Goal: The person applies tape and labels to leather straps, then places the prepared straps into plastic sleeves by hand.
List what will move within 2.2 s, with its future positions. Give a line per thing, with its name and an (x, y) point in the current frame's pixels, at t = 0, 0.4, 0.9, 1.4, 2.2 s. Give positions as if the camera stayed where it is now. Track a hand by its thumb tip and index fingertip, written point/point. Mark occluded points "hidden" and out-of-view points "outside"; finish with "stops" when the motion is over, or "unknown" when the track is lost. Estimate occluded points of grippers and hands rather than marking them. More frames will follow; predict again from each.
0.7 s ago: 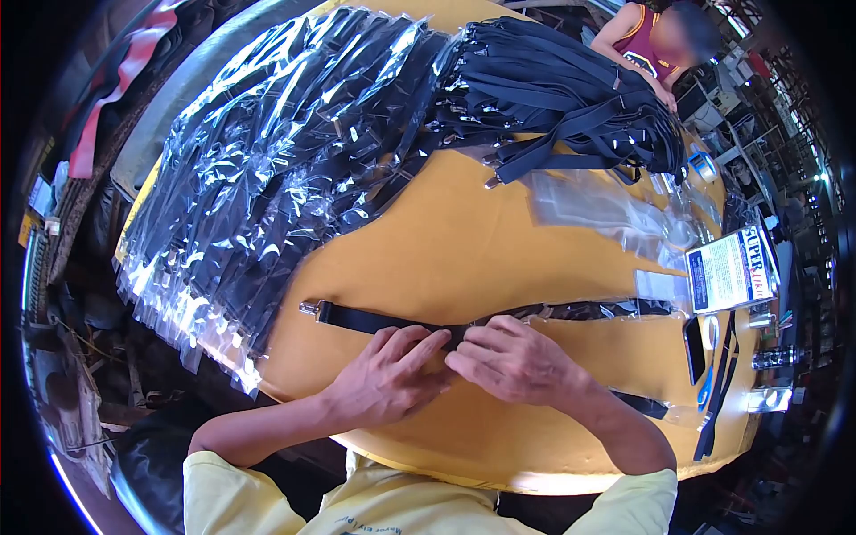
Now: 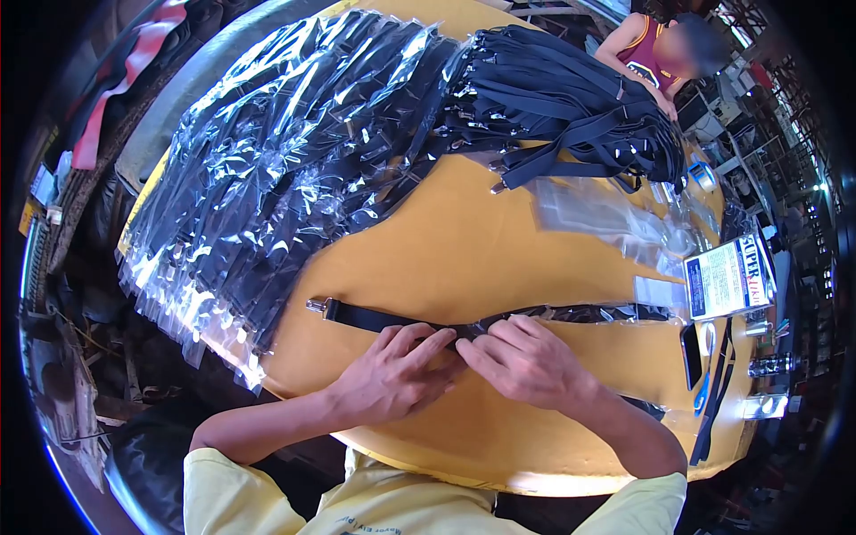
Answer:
left hand: (441, 388)/(459, 372) (444, 387)/(463, 364) (445, 386)/(462, 361) (447, 387)/(466, 354) (446, 387)/(466, 351)
right hand: (489, 361)/(466, 337) (480, 354)/(473, 339) (485, 361)/(480, 347) (481, 346)/(475, 331) (482, 346)/(479, 315)

